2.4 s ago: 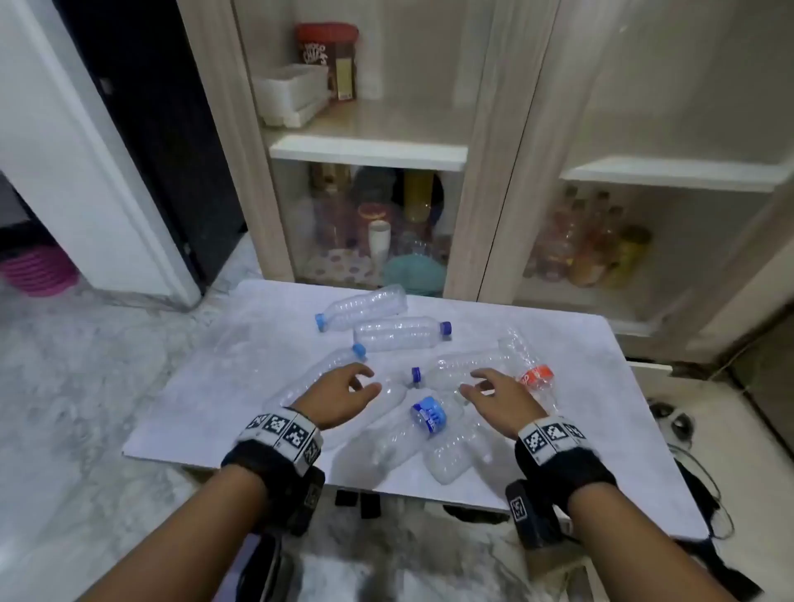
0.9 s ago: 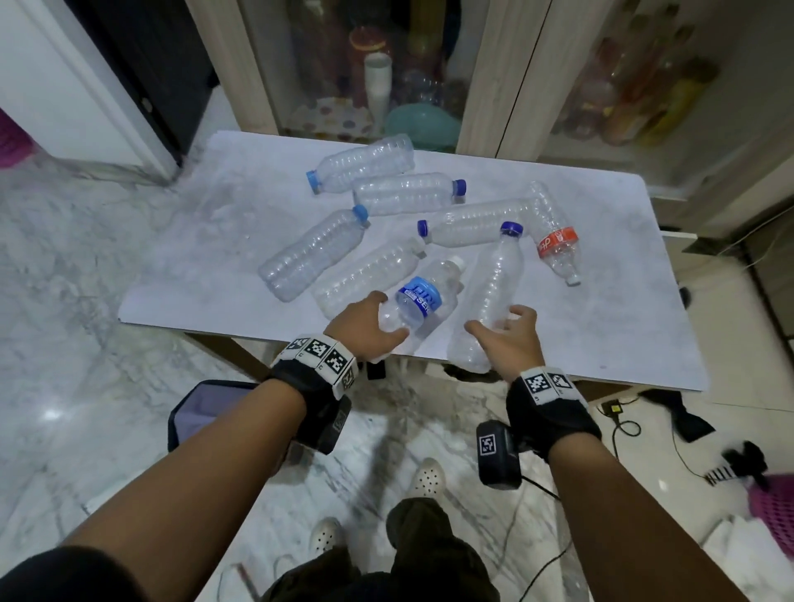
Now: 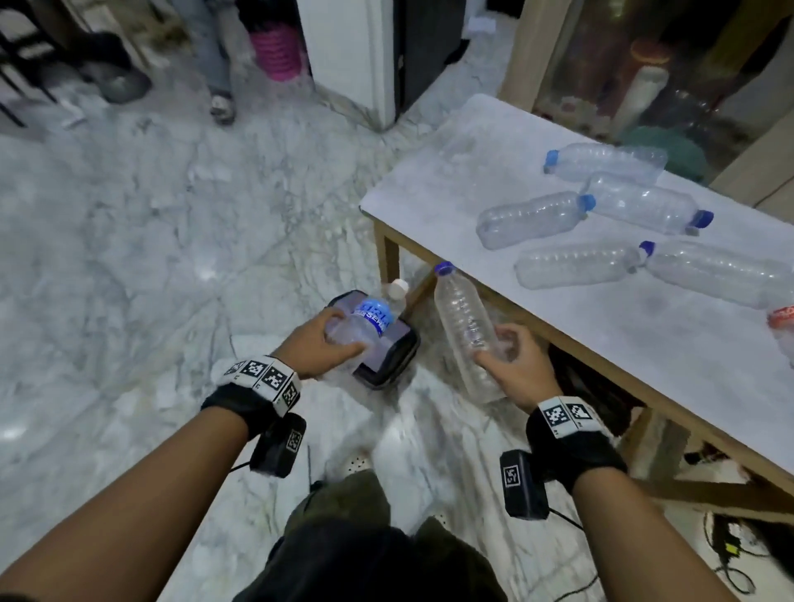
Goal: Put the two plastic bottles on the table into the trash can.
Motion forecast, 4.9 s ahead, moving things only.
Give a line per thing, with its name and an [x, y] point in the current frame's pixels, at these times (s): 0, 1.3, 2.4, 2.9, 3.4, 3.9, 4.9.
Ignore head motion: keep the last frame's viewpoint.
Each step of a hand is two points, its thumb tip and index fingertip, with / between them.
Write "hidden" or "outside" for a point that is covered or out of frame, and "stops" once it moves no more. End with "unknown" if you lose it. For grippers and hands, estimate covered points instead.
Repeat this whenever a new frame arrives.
clear bottle with blue label: [368, 321] [314, 334] hidden hidden hidden hidden hidden
clear bottle with dark blue cap: [468, 330] [348, 344] hidden hidden hidden hidden hidden
clear bottle with light blue cap: [533, 220] [533, 220] [533, 220] [533, 220] [533, 220] [537, 218] [426, 218]
clear bottle with white cap: [578, 264] [578, 264] [578, 264] [578, 264] [578, 264] [578, 264] [485, 241]
purple trash can swing lid: [382, 338] [369, 314] [375, 323] stops
left hand: [369, 345]/[350, 322] [311, 336]/[302, 331] [355, 332]/[354, 336] [388, 252]/[388, 252] [473, 237]/[471, 215] [520, 231]/[506, 203] [408, 233]/[398, 219]
right hand: [471, 352]/[493, 332] [345, 358]/[356, 359] [378, 341]/[383, 337] [411, 276]/[414, 272] [506, 286]/[516, 284] [556, 251]/[601, 262] [485, 264]/[510, 251]

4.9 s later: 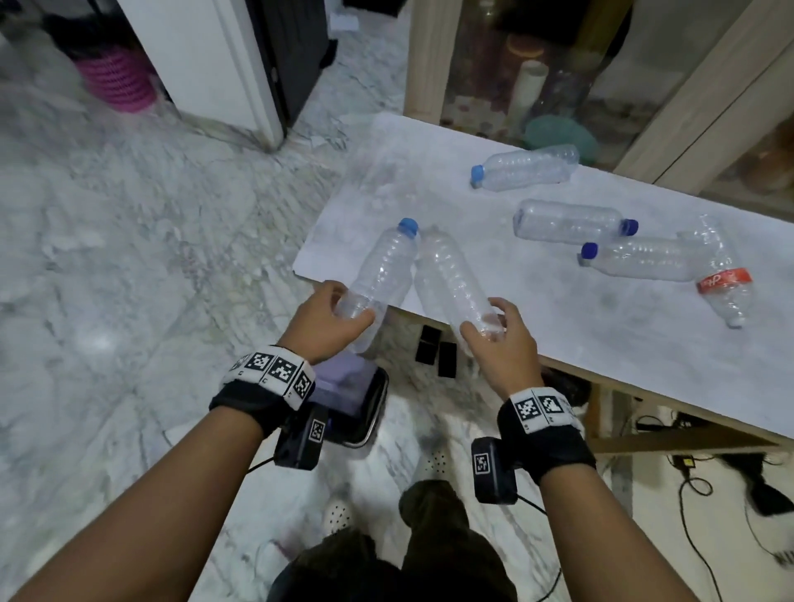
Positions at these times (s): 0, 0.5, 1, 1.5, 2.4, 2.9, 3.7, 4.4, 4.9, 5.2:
clear bottle with light blue cap: [381, 278] [279, 415] [265, 431] [269, 420] [325, 420] hidden hidden hidden hidden hidden
clear bottle with white cap: [452, 288] [376, 406] [320, 410] [318, 418] hidden hidden hidden hidden hidden hidden
purple trash can swing lid: [344, 381] [344, 381] [344, 381] [334, 372] [330, 373] [330, 381] [348, 382] [364, 383] stops
left hand: [374, 310]/[354, 292] [284, 442]/[259, 434] [268, 451]/[248, 449] [273, 437]/[257, 440] [333, 423]/[337, 427] [345, 436]/[345, 438] [436, 292]/[434, 288] [589, 238]/[582, 203] [568, 229]/[555, 215] [574, 230]/[548, 210]
right hand: [466, 323]/[486, 299] [391, 426]/[403, 395] [329, 426]/[338, 405] [321, 426]/[325, 418] [359, 410]/[354, 402] [364, 407]/[360, 398] [458, 322]/[453, 313] [661, 288]/[664, 277] [661, 254]/[686, 253] [639, 230]/[682, 250]

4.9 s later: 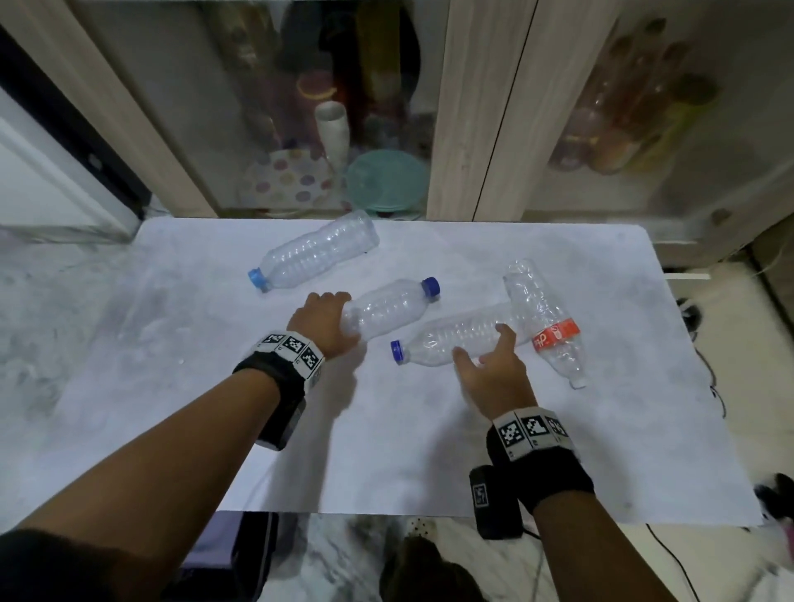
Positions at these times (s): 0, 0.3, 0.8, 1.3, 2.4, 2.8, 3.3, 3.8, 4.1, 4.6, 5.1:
clear bottle with dark blue cap: [386, 309] [360, 303] [329, 330] [273, 359] outside outside outside outside [170, 582] [164, 564] [146, 580]
clear bottle with dark blue cap: [455, 336] [460, 328] [432, 307] [361, 337] outside outside [199, 578] hidden hidden hidden hidden
purple trash can swing lid: [216, 541] [216, 541] [216, 541] [216, 541] [216, 541] [216, 541] [212, 507] [184, 532] [188, 525] [187, 522] [180, 530]
left hand: [360, 331]/[348, 312] [353, 345]/[326, 319] [326, 380]/[295, 355] [263, 420]/[235, 390] outside outside outside outside [199, 587]/[183, 594] [198, 568]/[189, 559] [170, 583]/[186, 568]
right hand: [458, 348]/[496, 327] [430, 320]/[496, 318] [395, 329]/[429, 287] [357, 385]/[387, 342] outside outside [198, 601]/[206, 577] [188, 581]/[185, 567] [204, 557]/[199, 541] [203, 554]/[197, 537] [202, 551]/[193, 540]

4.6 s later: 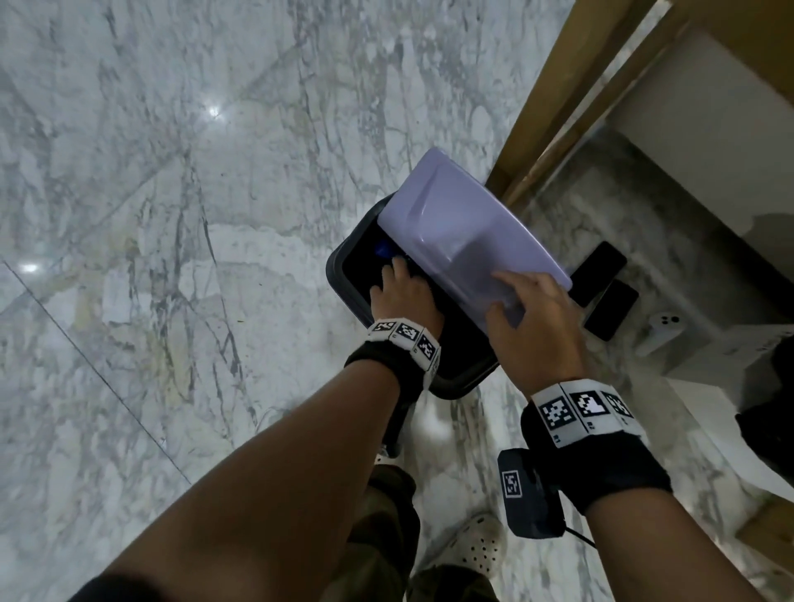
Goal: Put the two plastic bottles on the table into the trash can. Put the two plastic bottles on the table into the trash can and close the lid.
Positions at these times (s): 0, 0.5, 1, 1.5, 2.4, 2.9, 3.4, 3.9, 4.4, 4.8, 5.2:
clear bottle with light blue cap: outside outside outside outside outside outside outside outside hidden [547, 81] [323, 305]
purple trash can swing lid: [471, 238] [470, 241] [486, 272] stops
left hand: [430, 305]/[416, 284] [418, 296]/[432, 294] outside unknown
right hand: [499, 303]/[494, 272] [513, 300]/[499, 273] outside unknown

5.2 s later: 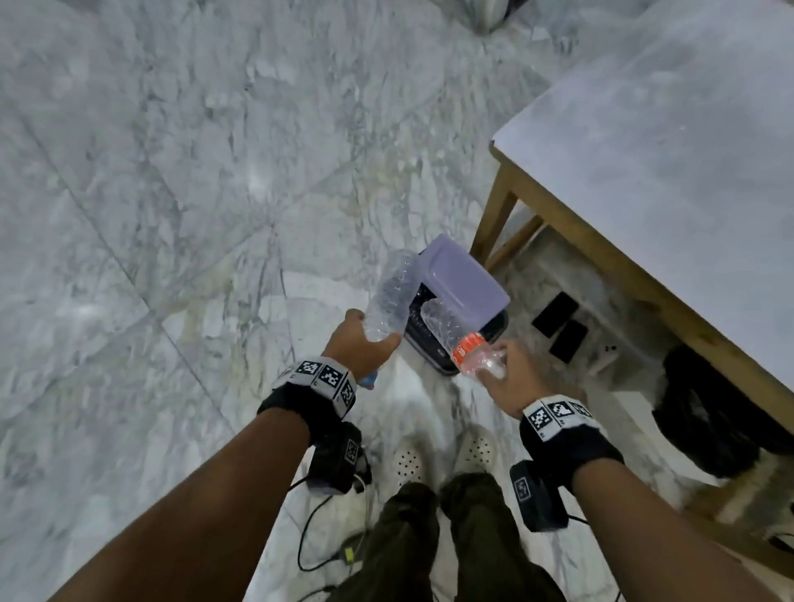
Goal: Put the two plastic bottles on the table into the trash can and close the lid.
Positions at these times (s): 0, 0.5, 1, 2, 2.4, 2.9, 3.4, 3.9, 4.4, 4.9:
clear bottle with light blue cap: [391, 299] [381, 306] [397, 311] [422, 316] [423, 321] [422, 318] [421, 315] hidden hidden hidden
clear bottle with red label: [459, 338] [410, 307] [417, 304] hidden hidden hidden hidden hidden hidden hidden
purple trash can swing lid: [463, 282] [463, 282] [463, 282] [453, 280] [452, 280] [452, 282] [452, 277] [451, 275] [451, 275] [444, 284]
left hand: [400, 333]/[369, 321] [390, 329]/[365, 321] [414, 333]/[389, 323] [442, 351]/[418, 326] [416, 325]/[410, 314] [433, 326]/[429, 327] [419, 319]/[419, 314] [411, 292]/[410, 297] [418, 309]/[417, 304] [442, 347]/[436, 347]
right hand: [475, 372]/[489, 352] [428, 331]/[437, 325] [439, 329]/[441, 325] [467, 308]/[478, 281] [468, 307]/[478, 279] [462, 312]/[479, 281] [462, 326]/[482, 280] [459, 325]/[483, 279] [456, 325]/[484, 275] [457, 332]/[479, 280]

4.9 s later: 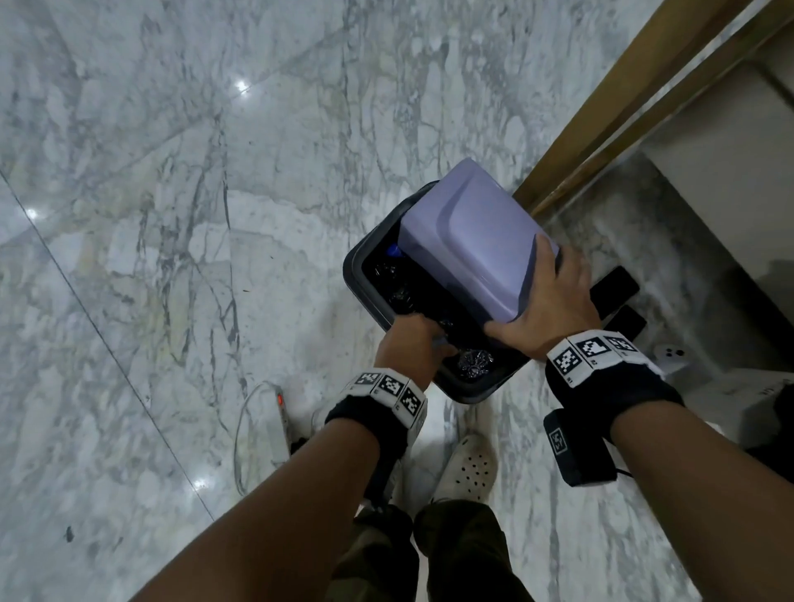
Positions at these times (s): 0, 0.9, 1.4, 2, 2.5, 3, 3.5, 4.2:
clear bottle with light blue cap: hidden [438, 326] [439, 329] [449, 359] stops
purple trash can swing lid: [475, 237] [480, 237] [476, 247] [476, 245] [463, 261] [457, 268] [458, 277] [452, 286]
left hand: [455, 351]/[445, 347] [431, 330]/[431, 325] [436, 325]/[426, 308] [418, 251]/[406, 239] [439, 338]/[434, 331] [425, 361]/[434, 352] [423, 328]/[407, 283] [438, 331]/[390, 255]
right hand: [487, 328]/[542, 238] [490, 326]/[546, 234] [491, 327]/[542, 234] [491, 328]/[540, 237] [487, 331]/[531, 243] [486, 328]/[524, 248] [488, 331]/[523, 269] [488, 321]/[510, 291]

